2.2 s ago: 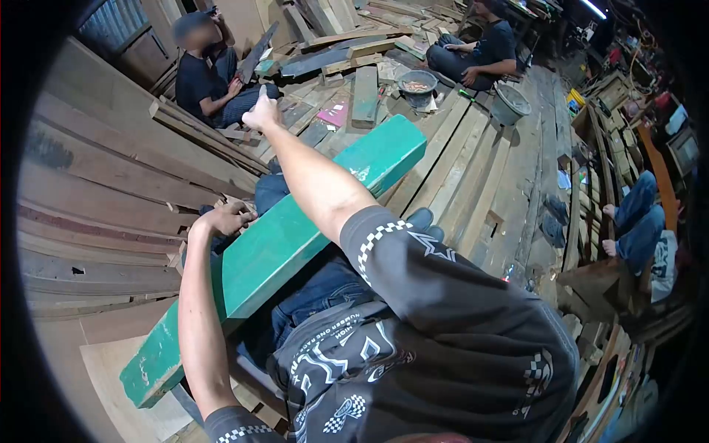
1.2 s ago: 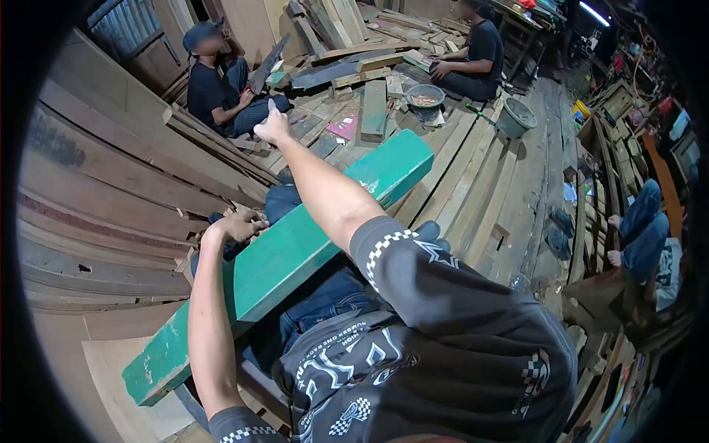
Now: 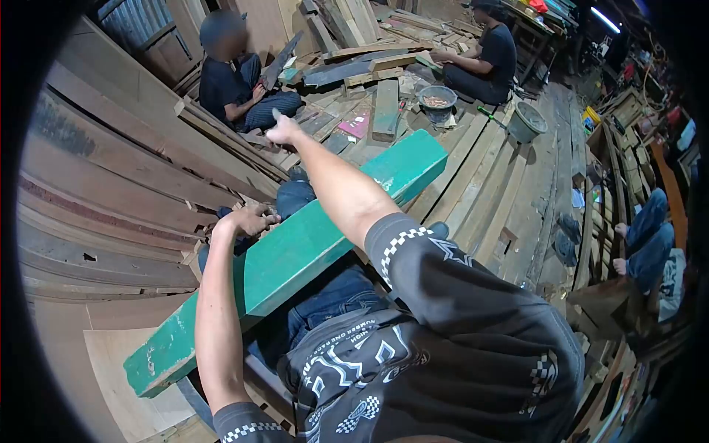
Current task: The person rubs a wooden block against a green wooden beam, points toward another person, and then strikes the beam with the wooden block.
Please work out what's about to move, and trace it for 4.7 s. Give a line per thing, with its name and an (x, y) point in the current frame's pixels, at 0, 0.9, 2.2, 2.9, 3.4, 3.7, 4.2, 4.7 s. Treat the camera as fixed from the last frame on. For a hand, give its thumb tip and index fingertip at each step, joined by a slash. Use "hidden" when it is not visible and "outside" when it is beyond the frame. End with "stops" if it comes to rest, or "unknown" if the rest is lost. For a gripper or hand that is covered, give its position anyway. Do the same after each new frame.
right hand: (271, 136)/(277, 112) (272, 154)/(274, 150) (266, 124)/(282, 101) (270, 144)/(275, 145) (274, 137)/(282, 131) (273, 134)/(280, 129) stops

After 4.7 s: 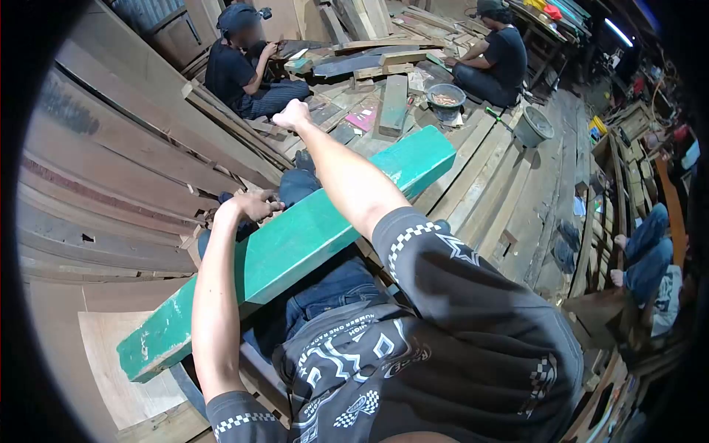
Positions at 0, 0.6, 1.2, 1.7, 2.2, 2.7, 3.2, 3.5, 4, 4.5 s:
small wooden block: hidden (236, 112) (326, 216) (343, 215) (332, 257) (341, 214) (328, 222) (337, 216) (325, 235) (315, 266)
right hand: (277, 120)/(287, 115) (227, 130)/(243, 120) (343, 281)/(342, 265) (352, 286)/(347, 273) (359, 336)/(355, 324) (360, 281)/(353, 264) (343, 294)/(339, 279) (350, 285)/(347, 270) (349, 307)/(340, 292) (349, 350)/(339, 340)

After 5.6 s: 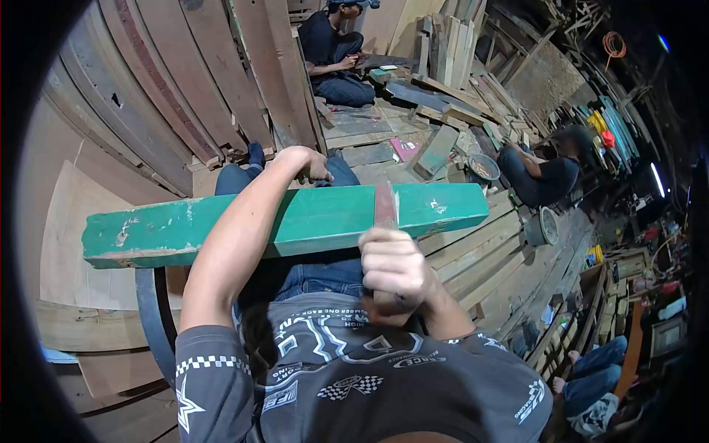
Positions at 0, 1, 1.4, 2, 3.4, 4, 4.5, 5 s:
small wooden block: (385, 226) (383, 239) (394, 234) (431, 214) (413, 242) (460, 221) (458, 217) (461, 215)
right hand: (370, 300)/(377, 283) (373, 327)/(370, 306) (380, 313)/(383, 293) (400, 264)/(404, 246) (390, 312)/(388, 295) (422, 264)/(427, 250) (415, 256)/(420, 238) (413, 255)/(420, 238)

